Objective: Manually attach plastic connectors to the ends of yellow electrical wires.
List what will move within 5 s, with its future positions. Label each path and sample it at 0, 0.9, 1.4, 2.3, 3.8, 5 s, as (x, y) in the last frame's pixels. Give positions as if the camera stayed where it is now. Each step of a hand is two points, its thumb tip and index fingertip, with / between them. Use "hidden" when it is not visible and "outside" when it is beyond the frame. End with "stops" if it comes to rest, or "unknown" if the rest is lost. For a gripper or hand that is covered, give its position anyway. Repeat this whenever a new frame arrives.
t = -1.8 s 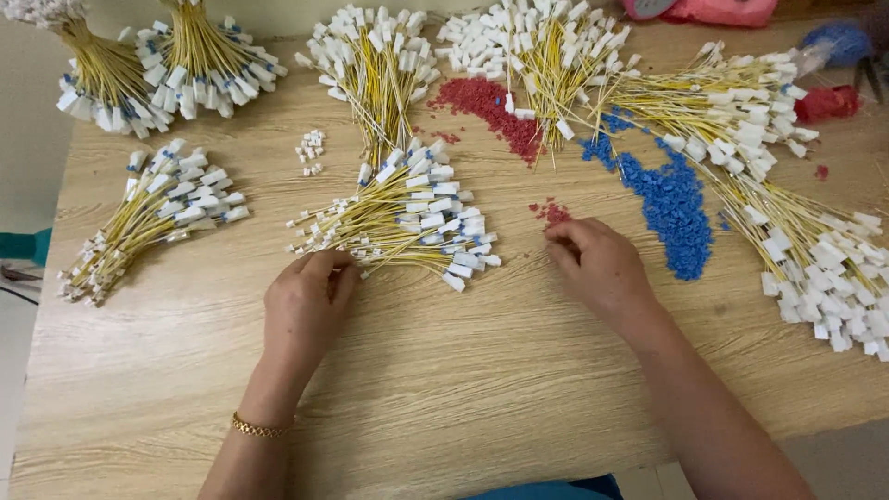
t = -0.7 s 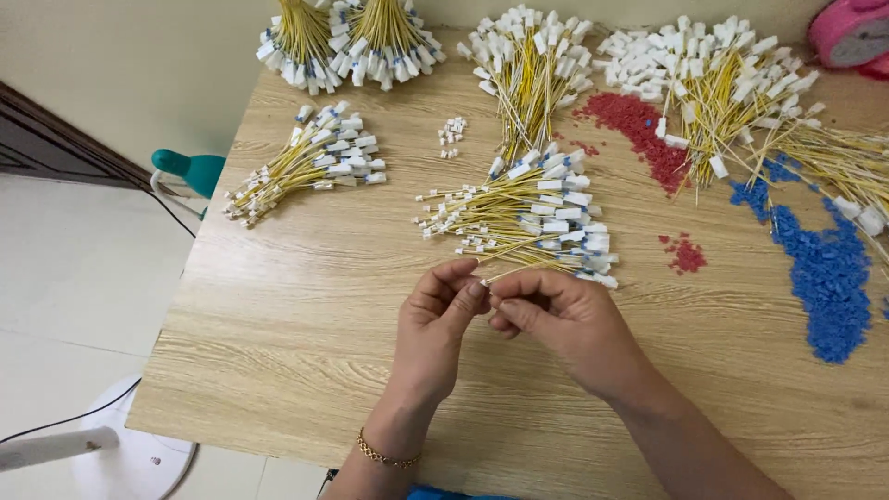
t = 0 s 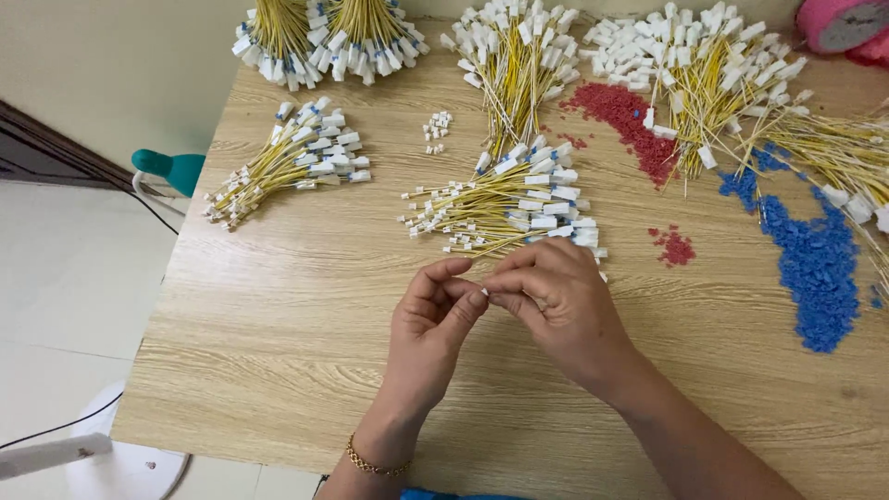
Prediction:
yellow wire with white connectors: (535, 275) (527, 342) (527, 332) stops
left hand: (479, 297)/(471, 263) (479, 344)/(474, 291) (465, 255)/(467, 239) (473, 189)/(471, 183) (429, 214)/(426, 202) (428, 204)/(433, 190)
right hand: (495, 301)/(492, 286) (502, 348)/(493, 339) (521, 336)/(513, 318) (694, 270)/(695, 250) (668, 266)/(678, 264) (538, 253)/(531, 239)

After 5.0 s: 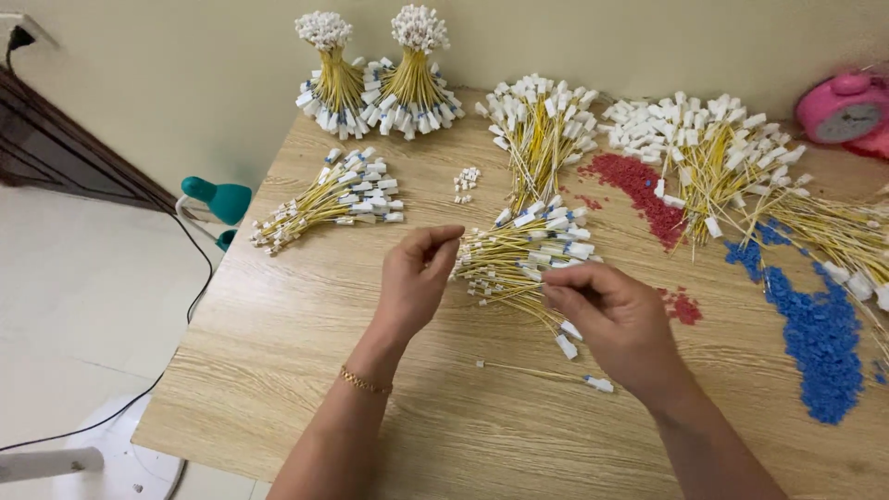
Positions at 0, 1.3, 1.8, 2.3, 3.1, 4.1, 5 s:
yellow wire with white connectors: (511, 236) (560, 312) (542, 352) (535, 376) stops
yellow wire with white connectors: hidden hidden hidden hidden (560, 272) (560, 275) (559, 300)
left hand: (455, 244)/(461, 232) (500, 318)/(500, 291) (485, 346)/(492, 323) (485, 234)/(484, 229) (500, 290)/(499, 279) (508, 293)/(513, 286) (519, 304)/(516, 277)
right hand: (555, 295)/(549, 282) (530, 329)/(521, 317) (503, 353)/(504, 340) (554, 359)/(549, 345) (687, 321)/(682, 310) (610, 316)/(615, 313) (533, 307)/(536, 294)

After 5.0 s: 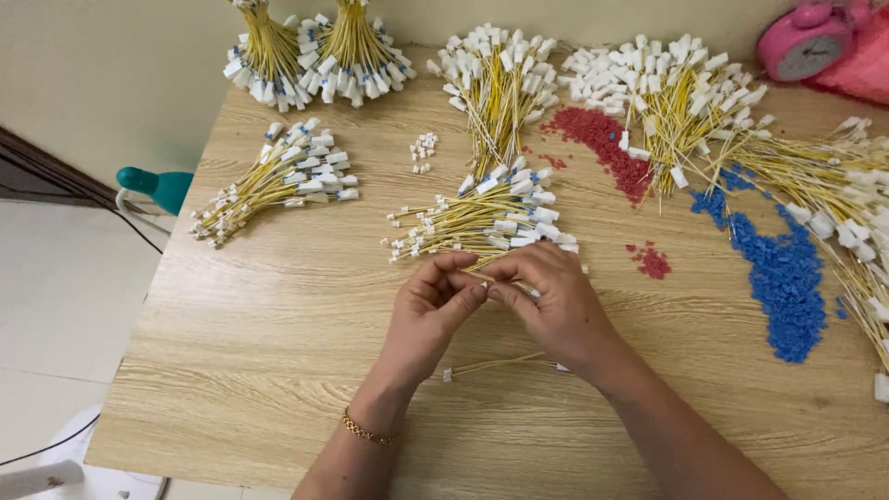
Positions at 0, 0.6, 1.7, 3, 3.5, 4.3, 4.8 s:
yellow wire with white connectors: (518, 282) (528, 285) (497, 336) stops
yellow wire with white connectors: hidden hidden hidden (520, 249) (522, 248) (529, 260) (533, 277)
left hand: (478, 288)/(474, 259) (475, 289)/(473, 258) (443, 199)/(440, 194) (466, 256)/(470, 246) (463, 258)/(462, 242) (472, 271)/(467, 244) (477, 286)/(473, 253)
right hand: (493, 291)/(494, 276) (496, 295)/(487, 283) (596, 280)/(593, 268) (605, 265)/(613, 259) (492, 270)/(484, 256) (488, 272)/(490, 264) (503, 286)/(492, 280)

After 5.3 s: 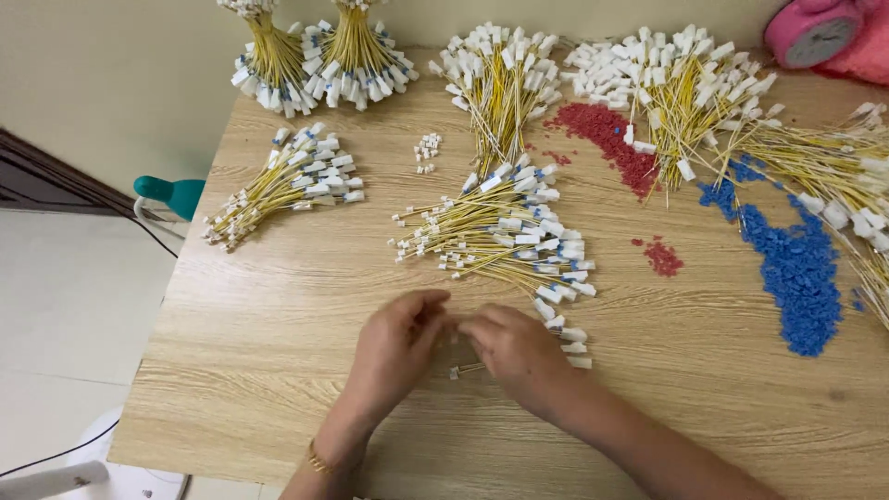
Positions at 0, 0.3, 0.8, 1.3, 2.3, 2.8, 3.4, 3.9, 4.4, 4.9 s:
yellow wire with white connectors: hidden hidden hidden (500, 180) (532, 247) (523, 245) (532, 247) (533, 249) (538, 261) (538, 278)
left hand: (446, 321)/(449, 299) (443, 244)/(441, 231) (438, 203)/(437, 200) (454, 244)/(450, 235) (479, 272)/(480, 262) (469, 266)/(472, 256) (476, 270)/(480, 262) (481, 275)/(476, 254) (486, 279)/(484, 255) (487, 284)/(484, 256)
right hand: (474, 344)/(463, 326) (551, 308)/(545, 290) (680, 277)/(682, 261) (642, 245)/(646, 238) (612, 270)/(621, 269) (609, 263)/(615, 256) (569, 276)/(577, 277) (514, 283)/(505, 270) (508, 283)/(503, 272) (507, 291)/(501, 275)

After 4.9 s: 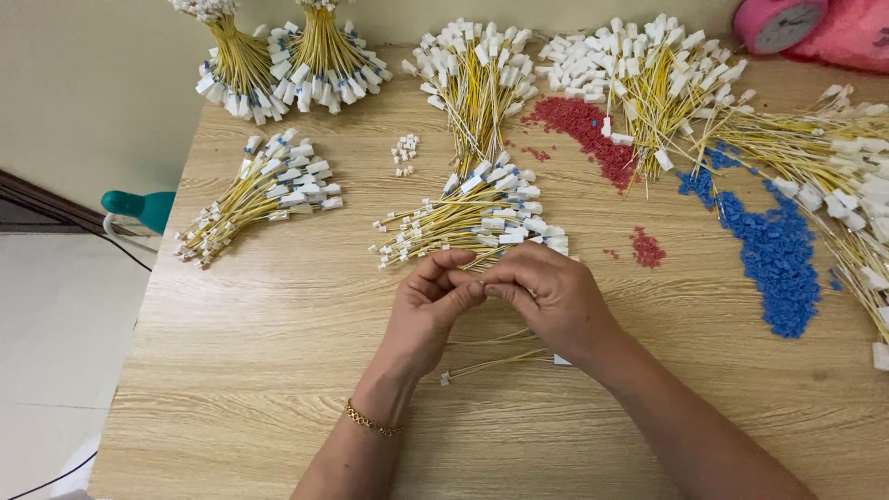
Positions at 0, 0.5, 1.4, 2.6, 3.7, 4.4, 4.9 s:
yellow wire with white connectors: (525, 276) (520, 328) (497, 344) stops
yellow wire with white connectors: hidden hidden hidden (508, 253) (522, 270) (494, 333) (494, 333)
left hand: (475, 285)/(472, 257) (468, 329)/(469, 295) (424, 200)/(420, 188) (455, 250)/(458, 238) (460, 266)/(453, 241) (442, 322)/(447, 304) (402, 269)/(400, 256)
right hand: (495, 291)/(488, 275) (486, 326)/(482, 318) (603, 255)/(611, 251) (483, 255)/(478, 243) (488, 270)/(478, 262) (516, 286)/(509, 285) (612, 256)/(620, 251)

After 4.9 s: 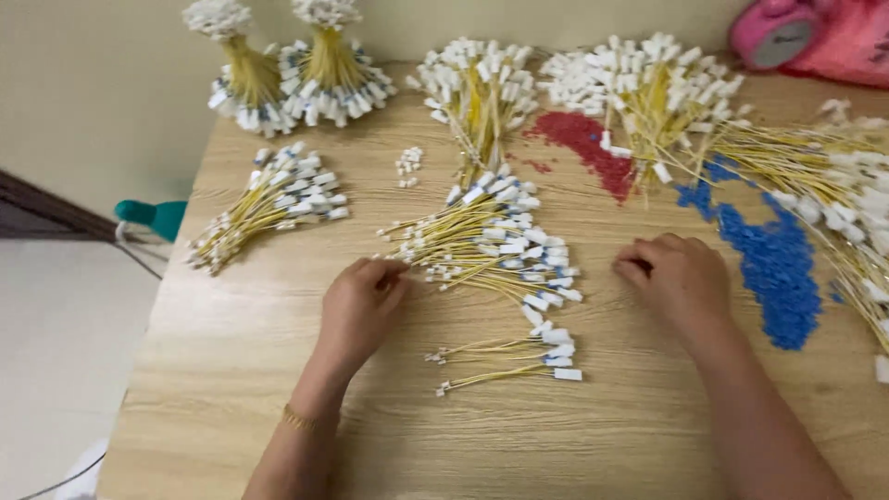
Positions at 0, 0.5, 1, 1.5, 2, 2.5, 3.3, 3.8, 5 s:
yellow wire with white connectors: hidden hidden hidden hidden (423, 200) (515, 224) (528, 230) (529, 231) (546, 201)
left hand: (407, 279)/(405, 266) (407, 250)/(404, 244) (385, 232)/(379, 227) (387, 236)/(382, 237) (392, 229)/(396, 218) (442, 280)/(433, 249) (460, 284)/(450, 246) (462, 296)/(453, 248) (533, 235)/(514, 237)
right hand: (618, 267)/(627, 262) (621, 262)/(629, 257) (612, 268)/(621, 264) (605, 270)/(604, 256) (536, 277)/(534, 265) (470, 278)/(468, 265) (477, 291)/(476, 277) (493, 302)/(479, 292) (644, 267)/(649, 260)

